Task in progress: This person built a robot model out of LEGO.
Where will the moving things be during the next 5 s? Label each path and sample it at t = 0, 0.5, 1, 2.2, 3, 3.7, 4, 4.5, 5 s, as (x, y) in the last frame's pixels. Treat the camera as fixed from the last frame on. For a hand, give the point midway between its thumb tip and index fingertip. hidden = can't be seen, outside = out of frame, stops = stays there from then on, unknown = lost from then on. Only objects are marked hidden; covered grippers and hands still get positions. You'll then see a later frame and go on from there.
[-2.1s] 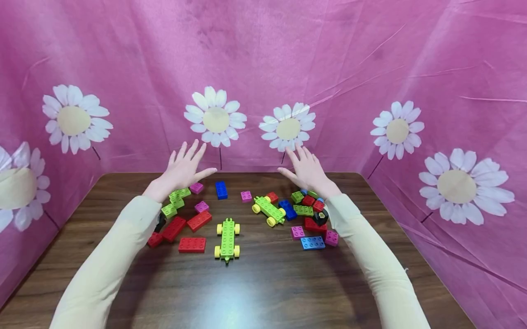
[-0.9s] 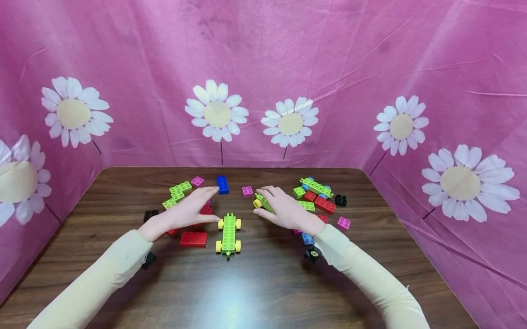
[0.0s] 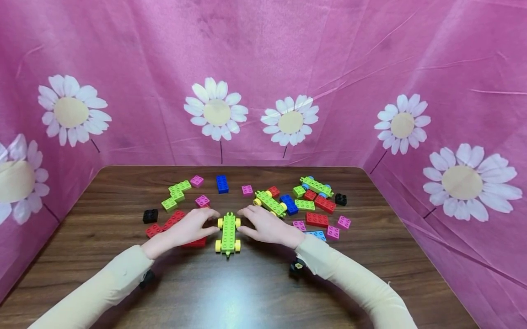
lime green wheeled LEGO base with yellow wheels: (228, 235) (229, 234) (231, 236) (243, 233) stops
left hand: (222, 225) (223, 225) (228, 226) (240, 223) (241, 221) stops
right hand: (241, 223) (241, 225) (244, 226) (254, 223) (257, 207) (254, 188) stops

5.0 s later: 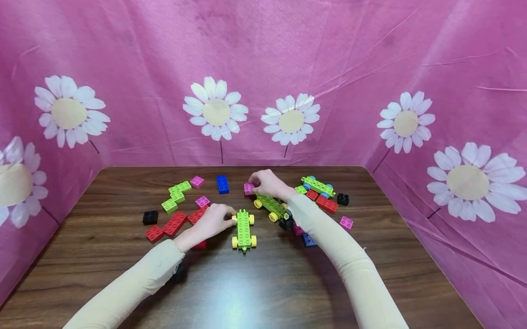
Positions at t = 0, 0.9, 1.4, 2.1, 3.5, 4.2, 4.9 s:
small pink square LEGO brick: (249, 188) (254, 199) (251, 210) (246, 217) (243, 219) stops
right hand: (254, 188) (259, 199) (256, 212) (251, 220) (247, 221) stops

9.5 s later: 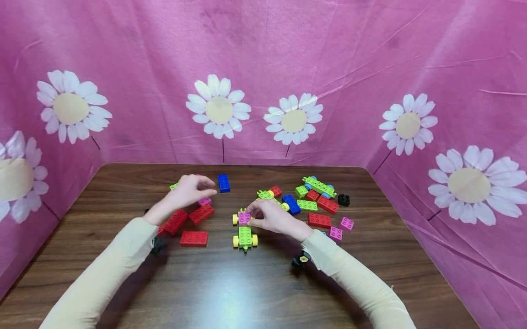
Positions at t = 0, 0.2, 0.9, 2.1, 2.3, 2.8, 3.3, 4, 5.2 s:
long lime green LEGO brick: (175, 186) (175, 186) (175, 186) (175, 183) (175, 183) (176, 183) (175, 183) (177, 180) (225, 208)
left hand: (217, 190) (196, 175) (175, 186) (170, 183) (171, 185) (171, 186) (169, 187) (173, 183) (222, 211)

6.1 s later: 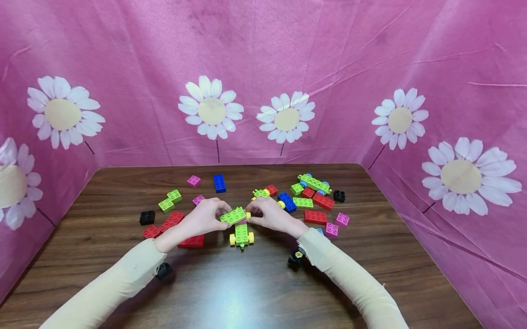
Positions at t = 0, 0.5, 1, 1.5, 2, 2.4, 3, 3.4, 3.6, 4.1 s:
left hand: (233, 221) (241, 218) (244, 220) stops

